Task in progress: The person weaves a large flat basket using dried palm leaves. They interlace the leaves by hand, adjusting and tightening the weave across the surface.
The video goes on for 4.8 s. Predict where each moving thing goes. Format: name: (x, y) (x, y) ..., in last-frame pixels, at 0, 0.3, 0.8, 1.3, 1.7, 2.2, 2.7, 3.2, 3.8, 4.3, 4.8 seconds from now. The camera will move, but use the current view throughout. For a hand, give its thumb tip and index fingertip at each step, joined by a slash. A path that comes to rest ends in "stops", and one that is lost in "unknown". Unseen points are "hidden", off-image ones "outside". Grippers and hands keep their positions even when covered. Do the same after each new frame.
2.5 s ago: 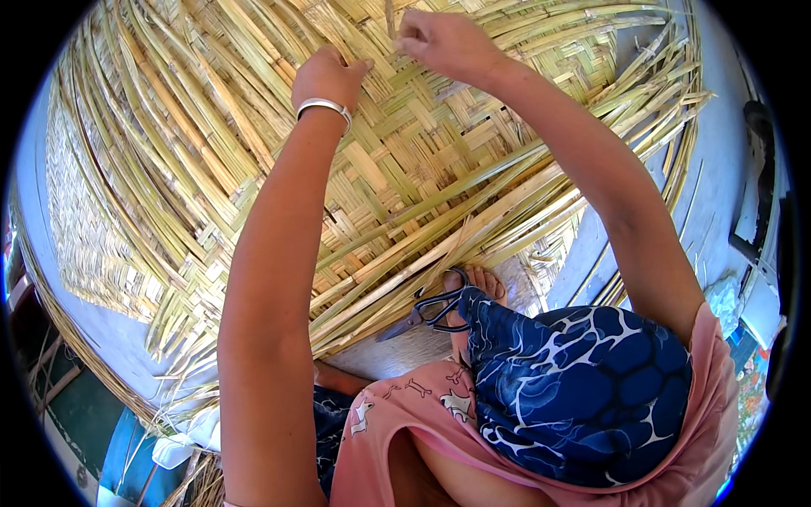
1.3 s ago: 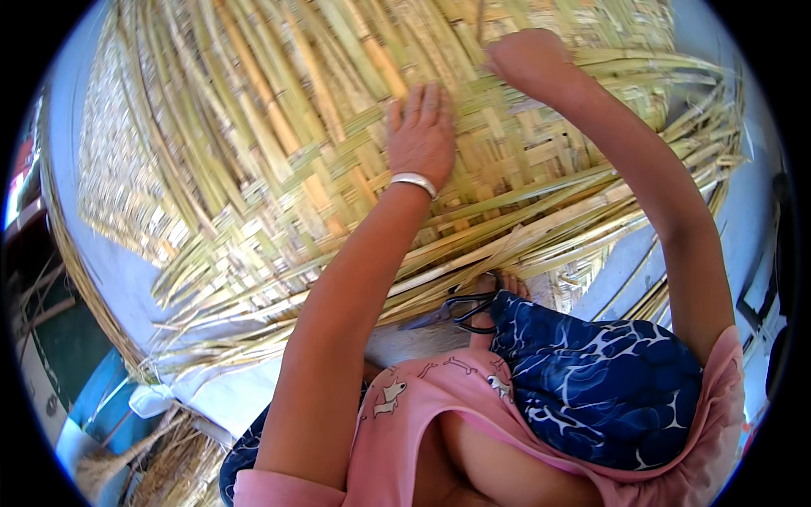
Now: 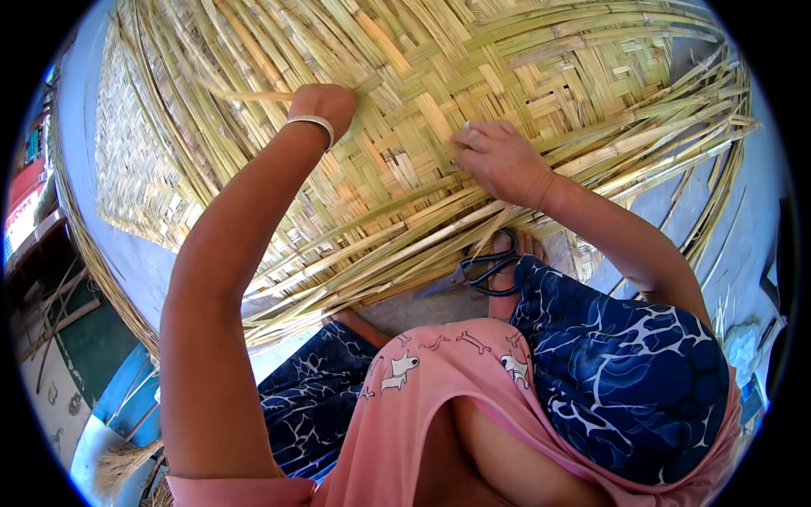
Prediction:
pale yellow dried leaf strip: (247, 96) (233, 137) (248, 147) (246, 145) (248, 145) (251, 145) (335, 9) outside (432, 88) (429, 94) (413, 101)
left hand: (334, 107)/(331, 111) (330, 103)/(329, 102) (354, 105)/(351, 109) (354, 115)/(352, 107) (357, 99)/(349, 100) (350, 101)/(346, 92) (523, 104)/(528, 89) (448, 145)/(439, 123) (493, 192)/(500, 191) (481, 206)/(501, 214) (418, 111)/(424, 109)
right hand: (478, 169)/(467, 159) (479, 167)/(467, 156) (482, 167)/(473, 158) (478, 161)/(472, 155) (476, 162)/(473, 156) (479, 160)/(474, 153) (469, 128)/(458, 121) (458, 30)/(444, 23) (459, 105)/(451, 119) (448, 97)/(423, 114) (437, 141)/(442, 147)

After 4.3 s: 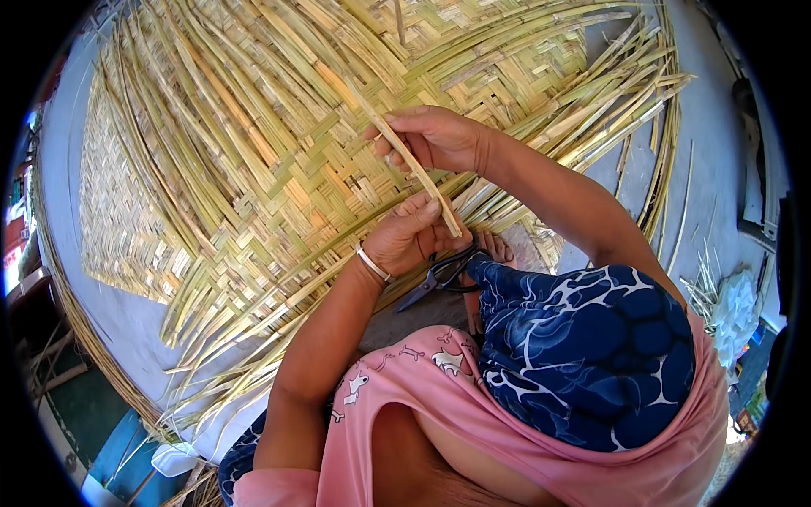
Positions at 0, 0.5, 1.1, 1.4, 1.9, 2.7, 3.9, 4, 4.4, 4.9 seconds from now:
pale yellow dried leaf strip: (374, 117) (363, 128) (384, 140) (390, 150) (388, 139) (285, 99) (327, 103) (316, 109) (291, 102) (291, 97)
left hand: (431, 200)/(450, 204) (368, 135)/(374, 136) (390, 150)/(383, 155) (396, 149)/(392, 151) (387, 130)/(381, 136) (234, 42)/(238, 40) (353, 157)/(366, 157) (350, 157)/(360, 159) (311, 156)/(315, 158) (279, 142)/(275, 141)
right hand: (390, 117)/(372, 136) (387, 157)/(392, 162) (404, 184)/(410, 186) (414, 211)/(416, 213) (430, 208)/(429, 206) (438, 274)/(436, 278) (339, 144)/(354, 139) (334, 147)/(351, 139) (303, 136)/(317, 130) (299, 131)/(310, 129)

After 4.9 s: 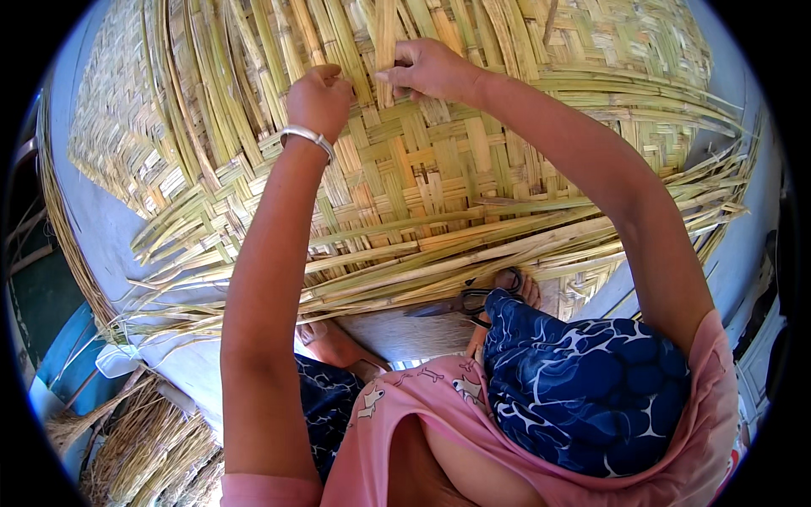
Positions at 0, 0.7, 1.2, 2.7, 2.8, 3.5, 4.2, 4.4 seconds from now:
pale yellow dried leaf strip: (385, 32) (362, 44) (359, 40) hidden hidden hidden hidden hidden
long green dried leaf strip: hidden hidden (438, 217) (458, 183) (457, 155) (497, 126) (587, 112) (542, 141)
left hand: (346, 79)/(338, 74) (357, 75)/(354, 77) (355, 79)/(349, 72) (376, 196)/(365, 190) (352, 178)/(340, 174) (378, 185)/(362, 207) (394, 186)/(427, 158) (411, 172)/(437, 146)
right hand: (379, 78)/(390, 79) (370, 79)/(381, 77) (361, 62)/(366, 63) (523, 192)/(530, 183) (535, 179)/(541, 170) (556, 161)/(547, 148) (665, 57)/(649, 49) outside

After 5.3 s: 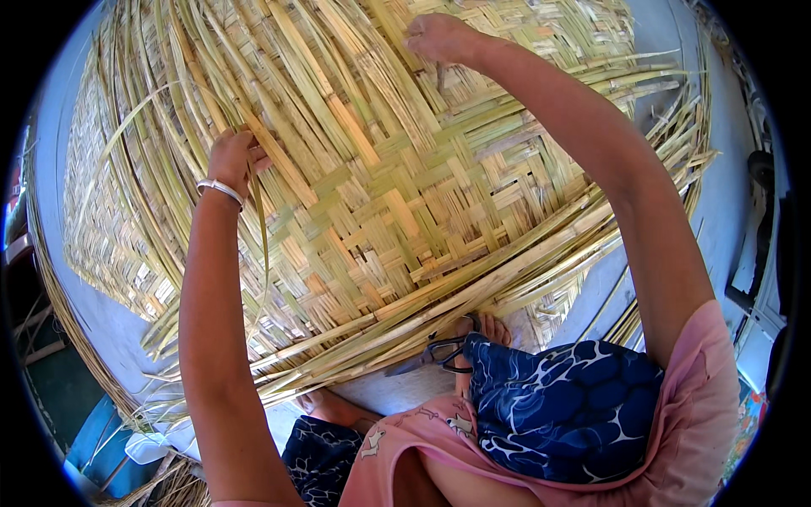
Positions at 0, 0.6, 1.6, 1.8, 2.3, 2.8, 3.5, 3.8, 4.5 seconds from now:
long green dried leaf strip: (248, 158) (249, 148) (269, 162) (268, 162) (264, 167) (257, 169) (269, 162) (270, 169) (291, 107)
left hand: (248, 132)/(258, 124) (260, 115)/(280, 114) (287, 138)/(287, 141) (285, 139)/(286, 139) (272, 143)/(283, 140) (258, 137)/(275, 132) (286, 133)/(314, 130) (285, 130)/(309, 128) (293, 158)/(318, 140)
right hand: (400, 44)/(411, 42) (397, 17)/(380, 41) (396, 10)/(368, 25) (388, 32)/(369, 30) (375, 12)/(356, 39) (333, 69)/(350, 67) (309, 37)/(305, 52) (303, 9)/(279, 34) (318, 18)/(305, 32)

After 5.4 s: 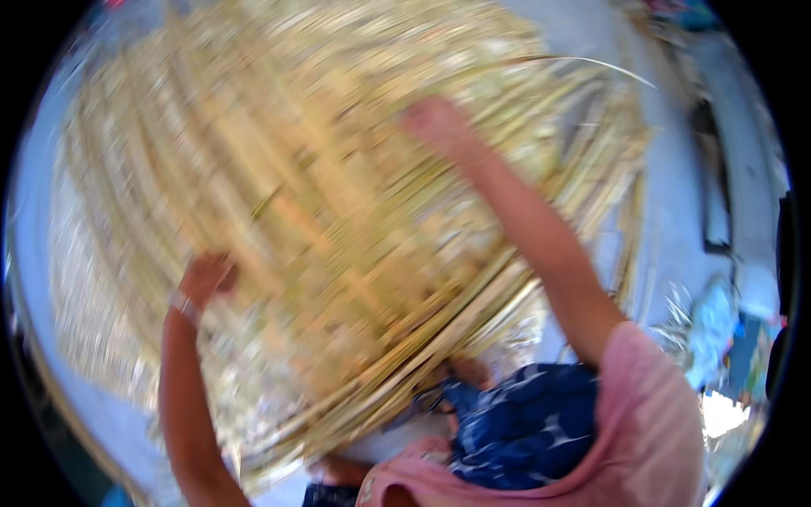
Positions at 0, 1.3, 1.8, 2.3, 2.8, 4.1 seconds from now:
long green dried leaf strip: (348, 139) (294, 204) (315, 219) (330, 207) stops
left hand: (229, 260)/(231, 268) (241, 254)/(237, 263) (250, 274)/(244, 276) (316, 256)/(287, 233) (318, 264)/(296, 242) (312, 213)/(311, 218)
right hand: (401, 114)/(412, 119) (366, 129)/(371, 123) (381, 153)/(391, 147) (354, 164)/(362, 141) (358, 197)/(371, 160) (308, 187)/(315, 182)

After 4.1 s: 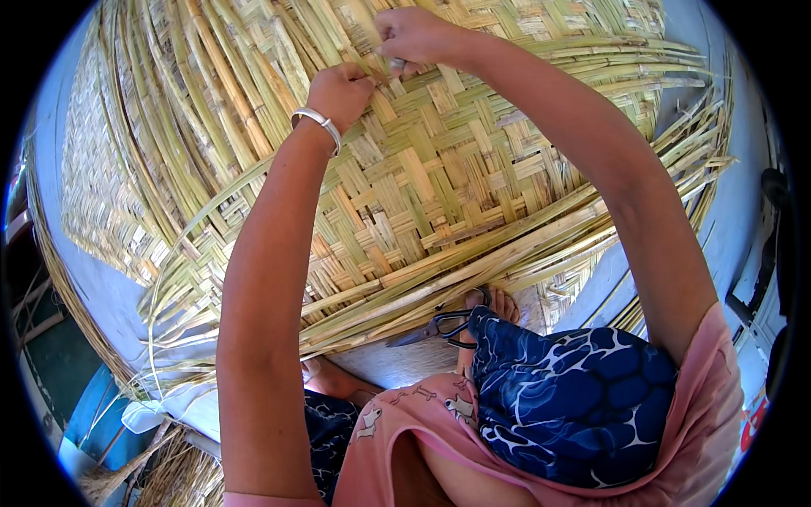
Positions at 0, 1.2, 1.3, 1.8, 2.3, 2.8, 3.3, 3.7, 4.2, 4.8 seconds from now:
long green dried leaf strip: (395, 84) (408, 86) (409, 85) (400, 88) (330, 127) (209, 206) (176, 236) (140, 273) hidden (585, 307)
left hand: (373, 79)/(369, 86) (374, 132)/(344, 106) (373, 132)/(341, 106) (371, 140)/(338, 111) (303, 218)/(297, 187) (153, 249)/(162, 246) (126, 299)/(126, 295) (97, 359)/(94, 352) unknown
right hand: (376, 50)/(386, 47) (476, 55)/(480, 50) (477, 52)/(479, 48) (433, 63)/(458, 20) (448, 103)/(412, 79) (473, 141)/(424, 100) (480, 147)/(433, 92) (479, 150)/(436, 93) (166, 219)/(152, 155) (87, 406)/(55, 363)

